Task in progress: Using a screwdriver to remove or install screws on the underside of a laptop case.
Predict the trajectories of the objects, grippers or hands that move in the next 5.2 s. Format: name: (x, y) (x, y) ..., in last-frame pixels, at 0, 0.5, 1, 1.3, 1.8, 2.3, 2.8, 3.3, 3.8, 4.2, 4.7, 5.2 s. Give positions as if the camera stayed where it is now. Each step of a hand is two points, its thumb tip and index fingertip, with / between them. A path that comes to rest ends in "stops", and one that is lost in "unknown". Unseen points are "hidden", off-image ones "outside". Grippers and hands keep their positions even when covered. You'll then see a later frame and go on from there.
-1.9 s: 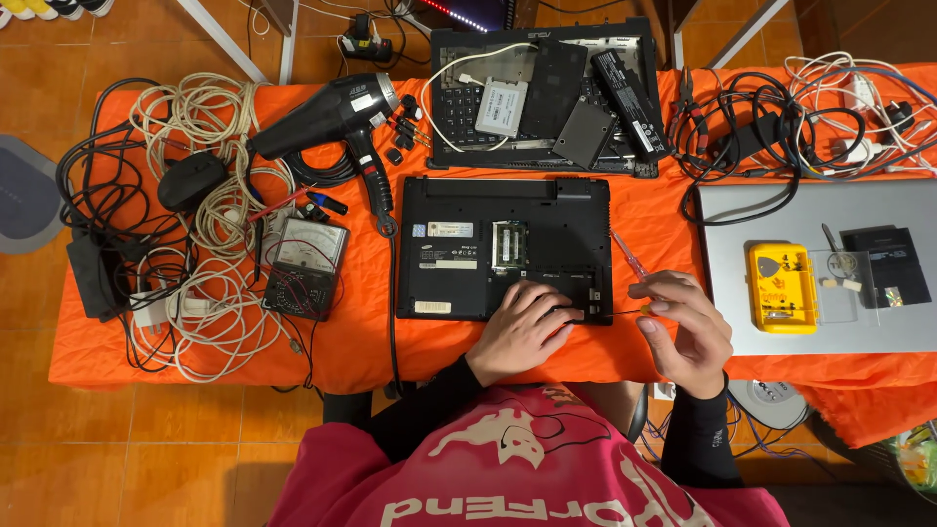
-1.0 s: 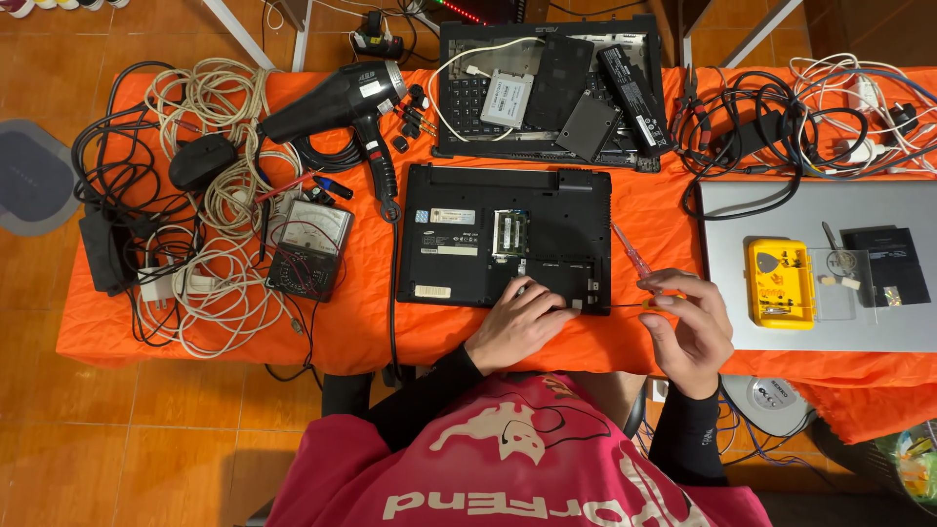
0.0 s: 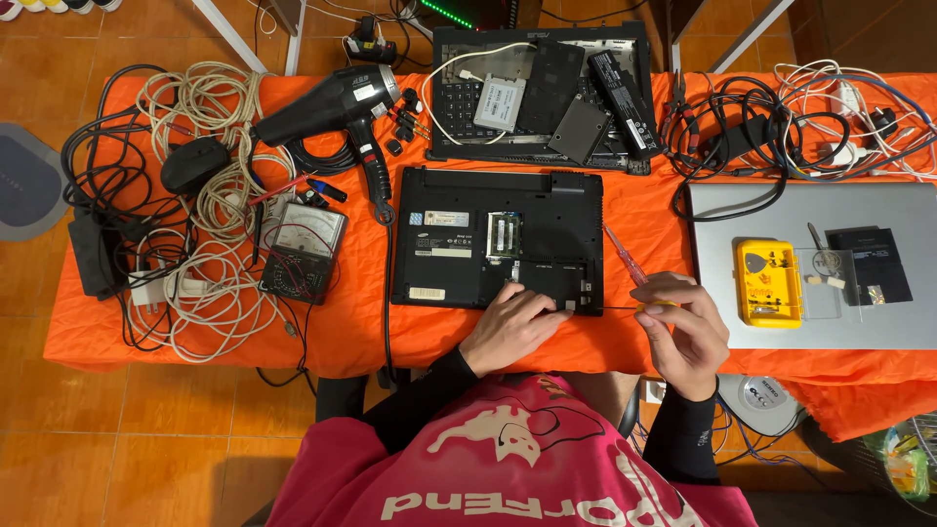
right hand: (635, 310)/(649, 305) (636, 313)/(656, 296) (641, 312)/(659, 297) (641, 310)/(664, 297) (640, 315)/(660, 301) (652, 313)/(669, 302) (650, 318)/(669, 309) (645, 313)/(666, 305) (637, 315)/(658, 305) (642, 312)/(660, 295) (643, 310)/(662, 293) (650, 310)/(669, 288)

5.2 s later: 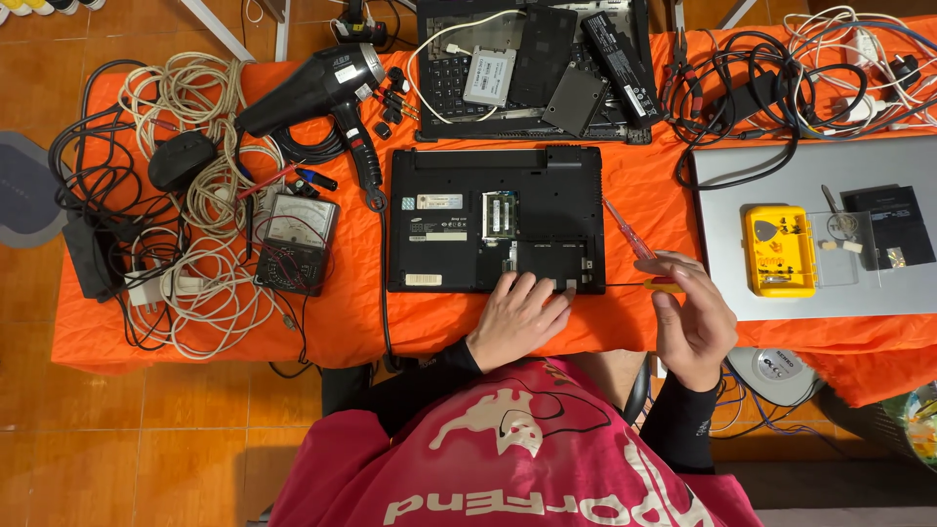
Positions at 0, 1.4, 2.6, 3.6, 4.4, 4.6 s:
right hand: (651, 290)/(670, 267) (636, 296)/(659, 282) (644, 298)/(663, 284) (641, 299)/(661, 286) (630, 298)/(654, 282) (637, 292)/(654, 280)

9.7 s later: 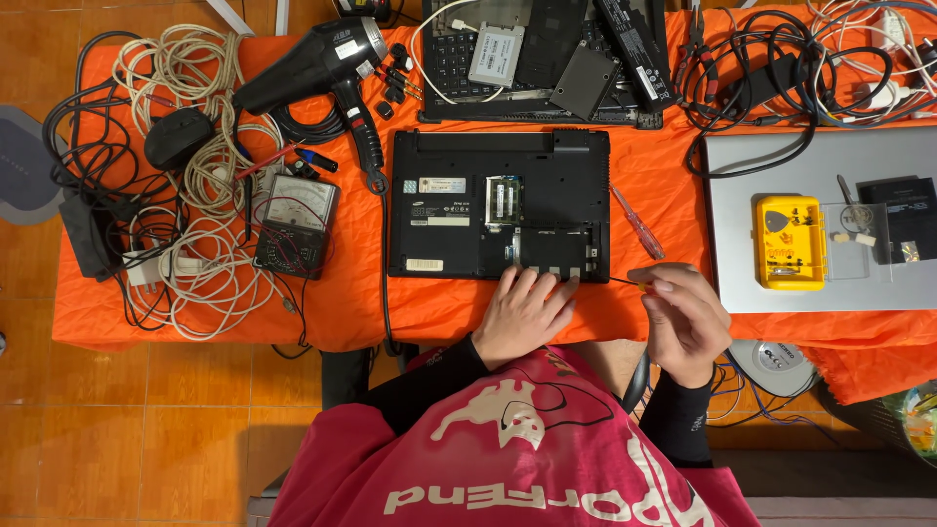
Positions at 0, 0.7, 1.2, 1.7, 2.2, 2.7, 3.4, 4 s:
small yellow-handled screwdriver: (649, 285) (645, 284) (646, 279) (649, 263) (654, 260) (655, 257) (657, 263) (644, 256)
left hand: (570, 305)/(572, 277) (568, 304)/(569, 278) (568, 304)/(569, 278) (564, 293)/(565, 275) stops
right hand: (639, 290)/(657, 280) (634, 290)/(657, 277) (638, 284)/(665, 267) (643, 266)/(675, 249) (655, 257)/(677, 249) (657, 256)/(681, 247) (668, 269)/(687, 254) (631, 257)/(663, 244)

